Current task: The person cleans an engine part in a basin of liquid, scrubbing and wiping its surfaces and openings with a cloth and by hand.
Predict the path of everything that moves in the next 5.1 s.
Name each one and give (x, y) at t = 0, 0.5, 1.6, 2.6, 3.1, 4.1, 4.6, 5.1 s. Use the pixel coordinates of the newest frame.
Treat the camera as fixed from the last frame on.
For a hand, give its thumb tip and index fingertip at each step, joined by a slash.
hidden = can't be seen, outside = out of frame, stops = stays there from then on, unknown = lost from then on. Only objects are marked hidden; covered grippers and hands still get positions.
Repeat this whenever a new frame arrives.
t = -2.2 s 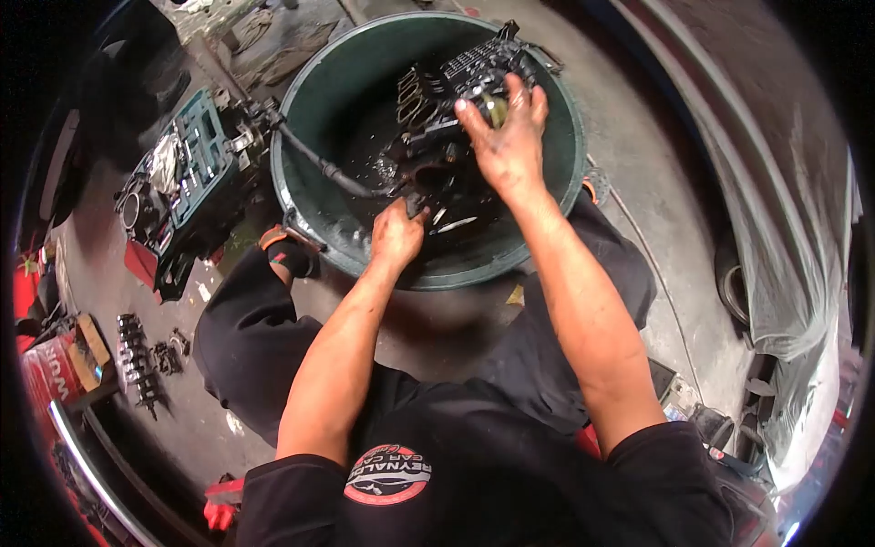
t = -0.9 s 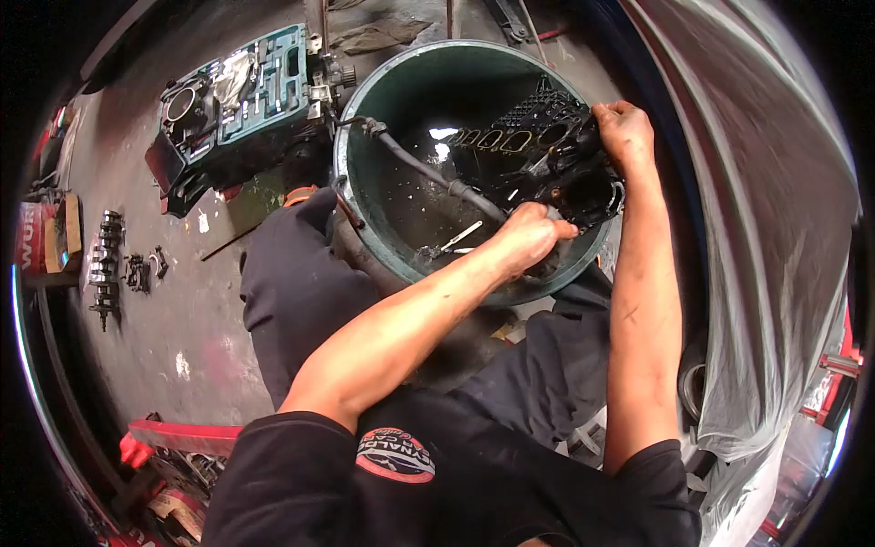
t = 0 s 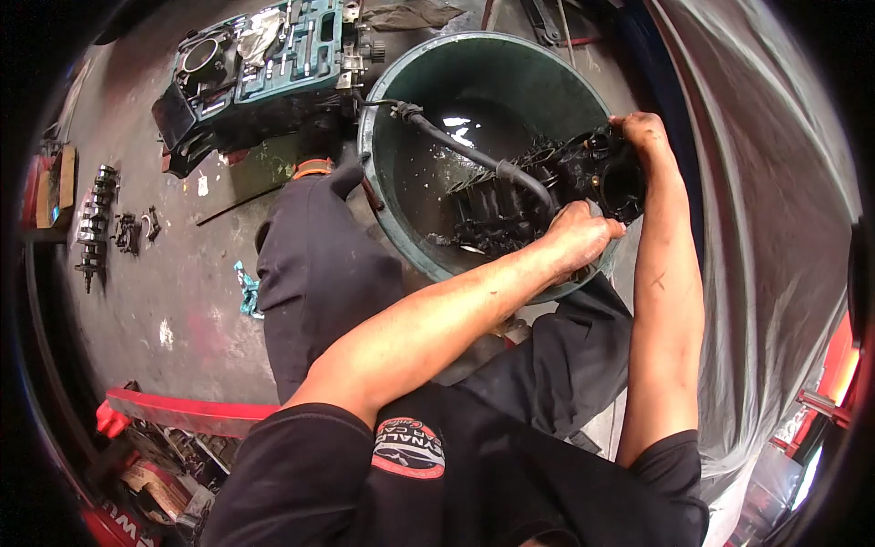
black intake manifold with hose: (561, 189) (562, 191) (555, 181) (580, 192) (589, 173) (585, 184) (561, 163) (554, 166)
dark grey scrubbing cloth: (595, 211) (604, 205) (549, 253) (521, 235) hidden hidden hidden (420, 143)
left hand: (616, 227)/(596, 229) (627, 230)/(594, 212) (552, 266)/(539, 245) (521, 245)/(525, 231) (534, 216)/(534, 195) (473, 189)/(471, 188) (437, 128)/(428, 129) (430, 147)/(417, 149)
right hand: (605, 118)/(618, 126) (617, 115)/(624, 122) (603, 125)/(613, 123) (628, 150)/(630, 148) (645, 128)/(649, 130) (645, 167)/(647, 168) (611, 104)/(617, 114) (612, 108)/(621, 112)

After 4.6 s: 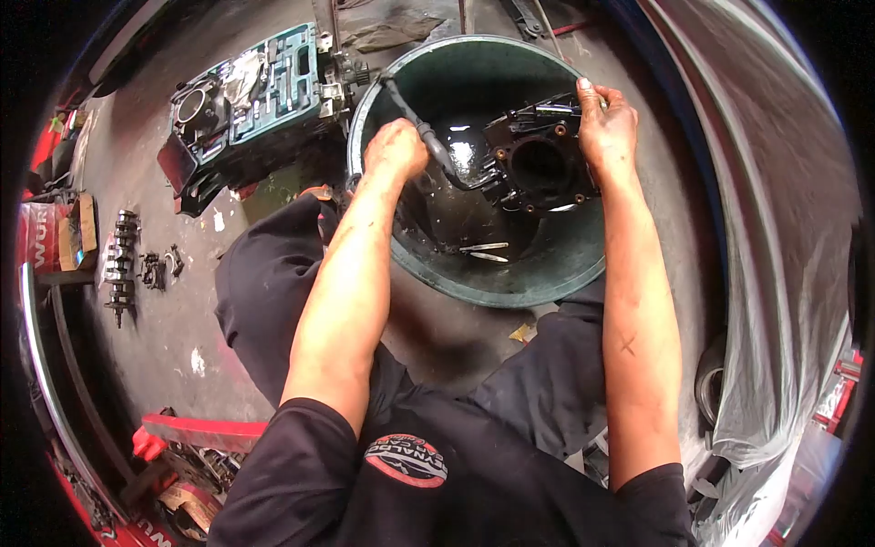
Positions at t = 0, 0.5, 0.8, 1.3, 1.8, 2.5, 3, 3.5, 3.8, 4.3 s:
black intake manifold with hose: (543, 153) (535, 158) (538, 161) (536, 154) (538, 159) (537, 165) (538, 164) (535, 161) (541, 171) (545, 173)
left hand: (416, 140)/(409, 142) (420, 160)/(410, 163) (412, 158)/(406, 151) (458, 190)/(446, 191) (479, 277)/(473, 263) (466, 249)/(452, 241) (467, 273)/(465, 260) (469, 260)/(456, 254) (464, 259)/(445, 249) (451, 254)/(440, 247)
right hand: (580, 82)/(593, 91) (581, 85)/(595, 88) (579, 87)/(595, 97) (573, 84)/(588, 95) (578, 88)/(588, 95) (586, 96)/(590, 108) (588, 95)/(595, 102) (587, 94)/(593, 101) (591, 104)/(594, 116) (596, 106)/(600, 115)

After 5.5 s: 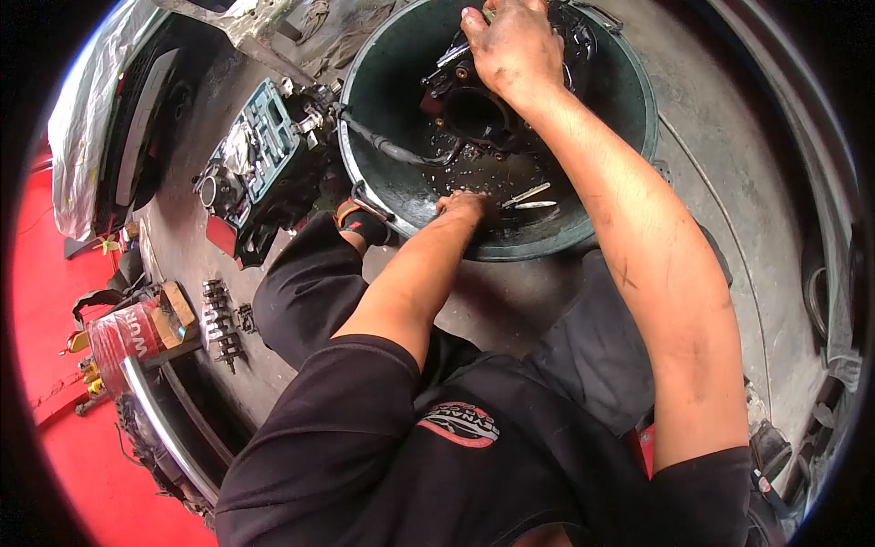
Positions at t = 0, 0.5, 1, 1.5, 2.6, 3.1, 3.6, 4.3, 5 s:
dark grey scrubbing cloth: hidden hidden hidden hidden (481, 230) (501, 223) (474, 262) (480, 162) (509, 139)
left hand: (482, 224)/(476, 223) (484, 228)/(480, 223) (486, 214)/(477, 215) (485, 216)/(475, 213) (468, 188)/(453, 193) (477, 187)/(464, 200) (511, 237)/(489, 222) (473, 149)/(468, 140) (499, 155)/(496, 148)
right hand: (478, 10)/(498, 18) (475, 12)/(496, 17) (477, 12)/(499, 8) (473, 9)/outside (463, 15)/(492, 5) stops

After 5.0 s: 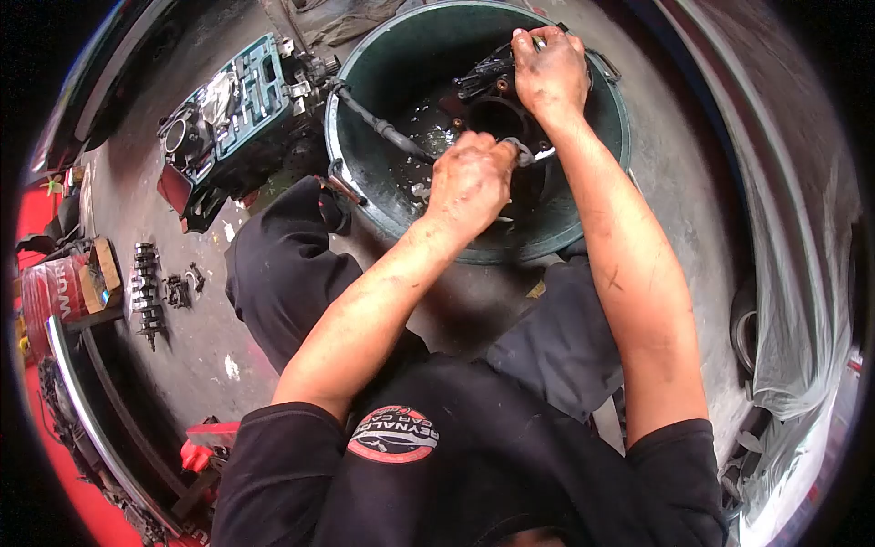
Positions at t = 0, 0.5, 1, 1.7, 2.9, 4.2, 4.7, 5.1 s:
dark grey scrubbing cloth: (517, 150) (501, 134) (504, 137) hidden hidden hidden hidden hidden
left hand: (504, 162)/(503, 156) (504, 144)/(493, 146) (493, 163)/(507, 148) (502, 137)/(502, 132) (490, 167)/(510, 141) (502, 160)/(505, 139) (502, 183)/(508, 152) (514, 170)/(518, 131)

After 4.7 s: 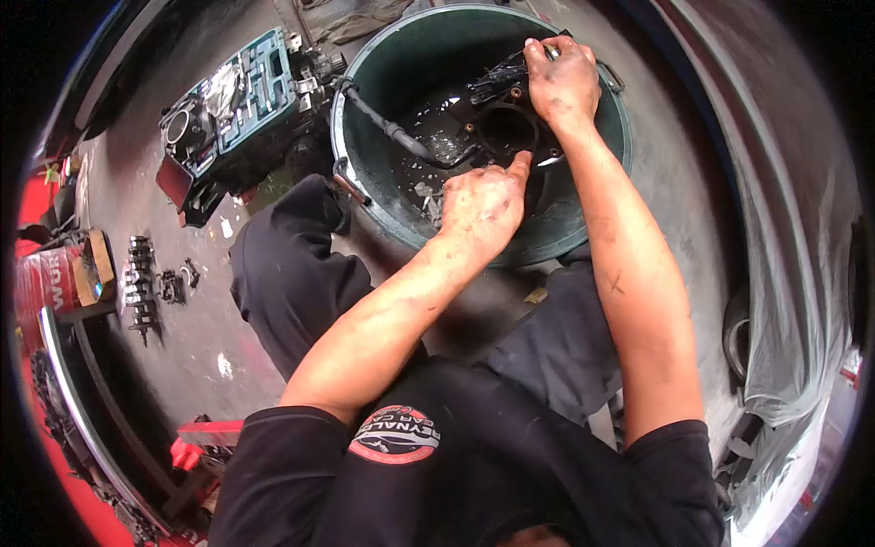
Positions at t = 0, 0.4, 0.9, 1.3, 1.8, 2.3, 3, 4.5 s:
dark grey scrubbing cloth: hidden hidden (475, 162) (513, 137) (497, 168) (452, 202) hidden hidden
light grey rag: (429, 202) (429, 202) (429, 202) (429, 202) (429, 202) (432, 184) (437, 151) (511, 140)
left hand: (510, 188)/(517, 157) (522, 176)/(527, 138) (450, 132)/(469, 121) (494, 164)/(509, 131) (472, 163)/(485, 153) (429, 189)/(405, 182) (481, 145)/(471, 135) (509, 183)/(509, 146)
right hand: (527, 42)/(546, 46) (529, 43)/(550, 46) (530, 41)/(549, 45) (544, 40)/(552, 48) (544, 42)/(552, 49) (551, 45)/(556, 52) (545, 43)/(553, 47) (533, 46)/(547, 47)

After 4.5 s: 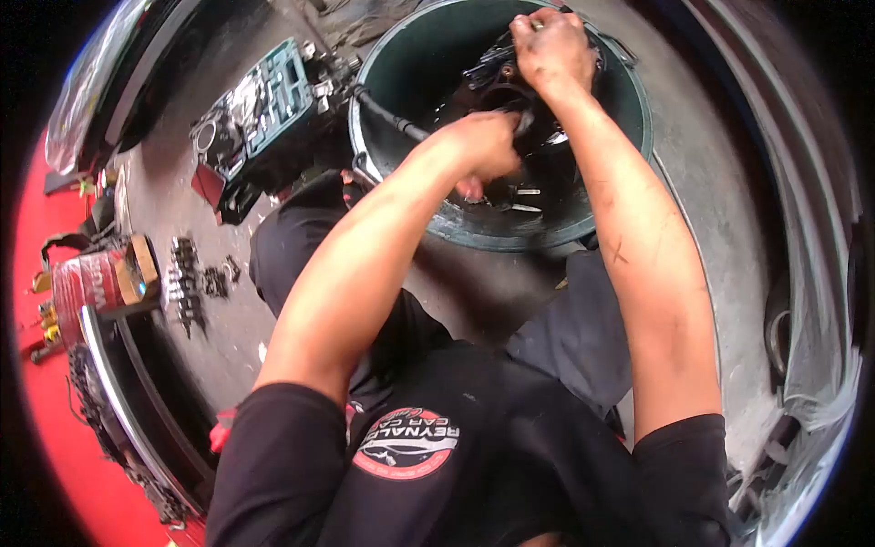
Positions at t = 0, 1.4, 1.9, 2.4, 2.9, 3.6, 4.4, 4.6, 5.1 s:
light grey rag: (522, 123) (524, 102) (528, 108) (533, 114) (509, 168) (490, 103) (502, 166) (504, 94) (480, 108)
left hand: (509, 162)/(511, 127) (537, 122)/(532, 109) (500, 153)/(514, 124) (548, 151)/(537, 138) (543, 110)/(556, 105) (522, 141)/(530, 112) (513, 133)/(521, 120) (490, 138)/(493, 120) (492, 140)/(501, 122)
right hand: (517, 25)/(536, 25) (521, 20)/(538, 24) (516, 19)/(535, 18) (517, 21)/(536, 21) (513, 14)/(534, 17) (520, 14)/(531, 23) (517, 12)/(527, 20) (520, 16)/(530, 23) (508, 8)/(520, 15)

